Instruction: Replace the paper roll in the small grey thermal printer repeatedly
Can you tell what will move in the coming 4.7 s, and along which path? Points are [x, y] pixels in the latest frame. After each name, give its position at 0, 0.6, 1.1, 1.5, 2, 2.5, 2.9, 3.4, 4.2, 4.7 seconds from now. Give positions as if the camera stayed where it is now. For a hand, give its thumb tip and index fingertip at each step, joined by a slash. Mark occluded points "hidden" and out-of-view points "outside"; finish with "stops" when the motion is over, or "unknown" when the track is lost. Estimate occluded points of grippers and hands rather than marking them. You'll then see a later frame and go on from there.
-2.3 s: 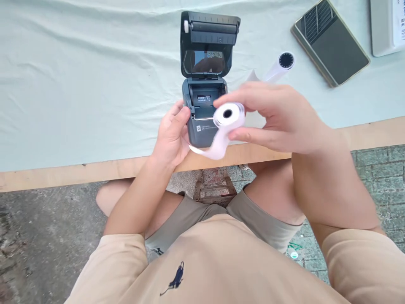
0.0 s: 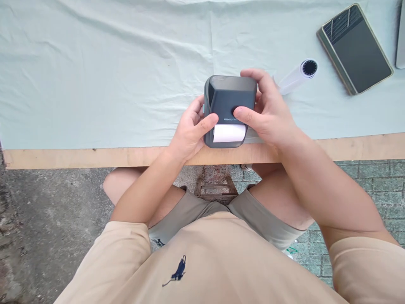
white paper roll with narrow core: [229, 132] [229, 131] [228, 128] [229, 105] [228, 108] [295, 96] [271, 123] stops
white paper roll with wide black ribbed core: [297, 77] [297, 77] [297, 77] [297, 77] [297, 77] [297, 77] [297, 77] [332, 42] [226, 101] [230, 104]
left hand: [222, 106]/[217, 100] [207, 84]/[212, 102] [200, 94]/[211, 104] [207, 92]/[213, 103] [225, 113]/[219, 107] [221, 106]/[216, 106] [222, 106]/[217, 102] [223, 104]/[218, 100] [223, 108]/[218, 101] [233, 124]/[218, 103]
right hand: [230, 110]/[229, 78] [234, 101]/[225, 67] [241, 118]/[245, 80] [258, 66]/[267, 98] [242, 107]/[233, 112] [286, 123]/[291, 101] [285, 116]/[294, 103] [311, 59]/[312, 52] [227, 112]/[231, 116] [276, 41]/[257, 24]

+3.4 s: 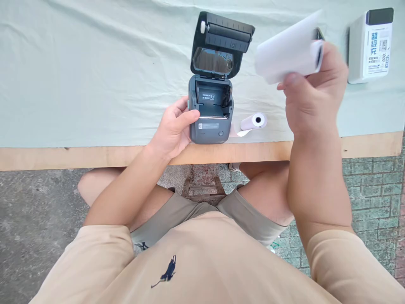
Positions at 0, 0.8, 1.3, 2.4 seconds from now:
white paper roll with wide black ribbed core: [290, 57] [208, 102] [211, 106] [213, 132]
left hand: [206, 105]/[202, 102] [207, 109]/[203, 103] [215, 124]/[203, 105] [191, 94]/[199, 111]
right hand: [279, 70]/[282, 64] [210, 113]/[215, 118] [246, 52]/[232, 35] [208, 120]/[199, 84]

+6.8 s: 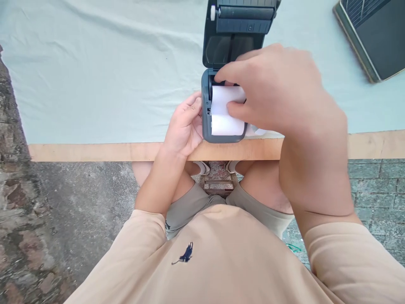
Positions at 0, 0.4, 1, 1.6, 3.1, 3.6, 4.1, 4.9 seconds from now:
small grey thermal printer: [223, 101] [225, 99] [222, 97] [224, 98] [224, 100] [227, 105] [231, 109] [228, 106]
white paper roll with narrow core: [256, 130] [256, 130] [256, 130] [368, 98] [226, 98] [228, 127] [228, 132] [228, 128]
white paper roll with wide black ribbed core: [227, 100] [348, 17] [314, 60] stops
left hand: [203, 89]/[206, 100] [204, 87]/[211, 95] [202, 82]/[209, 91] [214, 93]/[213, 92] [221, 125]/[211, 91] [225, 125]/[214, 93] [226, 127]/[220, 98] [211, 86]/[214, 100]
right hand: [243, 97]/[222, 94] [253, 91]/[259, 53] [276, 130]/[269, 109] [309, 120]/[313, 84] [244, 48]/outside [246, 92]/[237, 54] [224, 112]/[228, 103] [232, 104]/[223, 99]

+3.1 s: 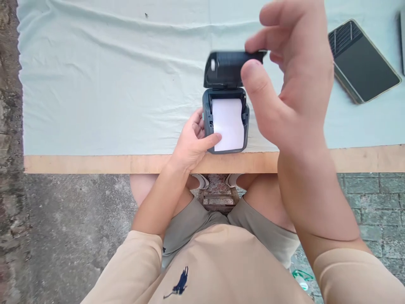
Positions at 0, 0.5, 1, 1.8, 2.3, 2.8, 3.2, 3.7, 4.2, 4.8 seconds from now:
small grey thermal printer: [226, 117] [228, 121] [232, 124] [229, 122] [229, 117] [227, 118] [225, 119] [227, 122] [227, 118] [229, 117]
white paper roll with narrow core: [227, 115] [229, 141] [230, 146] [230, 142] [230, 116] [229, 115] [228, 116] [230, 119] [257, 116] [285, 131]
left hand: [223, 139]/[213, 108] [228, 139]/[216, 110] [229, 141]/[221, 114] [214, 105]/[215, 116] [212, 104]/[215, 112] [215, 107]/[212, 114] [226, 118]/[221, 113] [231, 125]/[225, 117] [222, 110]/[221, 115] [224, 108]/[222, 114]
right hand: [245, 75]/[237, 30] [247, 110]/[238, 79] [226, 127]/[228, 119] [233, 120]/[224, 116] [248, 84]/[251, 123] [235, 107]/[224, 97] [232, 116]/[233, 119] [247, 119]/[238, 124] [264, 125]/[245, 122] [287, 147]/[285, 125]

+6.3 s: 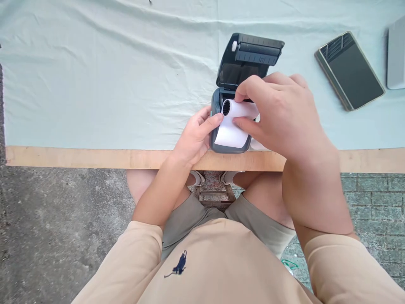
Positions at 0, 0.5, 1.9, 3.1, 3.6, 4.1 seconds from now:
white paper roll with wide black ribbed core: [240, 110] [237, 113] [237, 134] [233, 108] [237, 115] [326, 68]
left hand: [234, 108]/[227, 109] [233, 106]/[227, 114] [232, 110]/[226, 114] [207, 98]/[212, 109] [229, 111]/[224, 107] [226, 106]/[221, 101]
right hand: [243, 114]/[232, 108] [235, 128]/[234, 130] [235, 119]/[227, 102] unknown

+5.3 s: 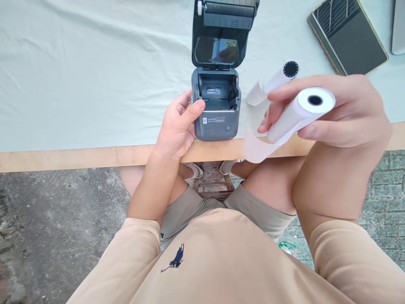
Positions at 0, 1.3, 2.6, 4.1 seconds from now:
white paper roll with narrow core: [300, 114] [219, 97] [216, 130] [223, 89]
left hand: [210, 90]/[206, 91] [215, 119]/[208, 91] [193, 85]/[199, 93] [207, 98]/[204, 92]
right hand: [268, 137]/[272, 124] [230, 23]/[209, 22] [228, 122]/[198, 84] [230, 100]/[225, 99]

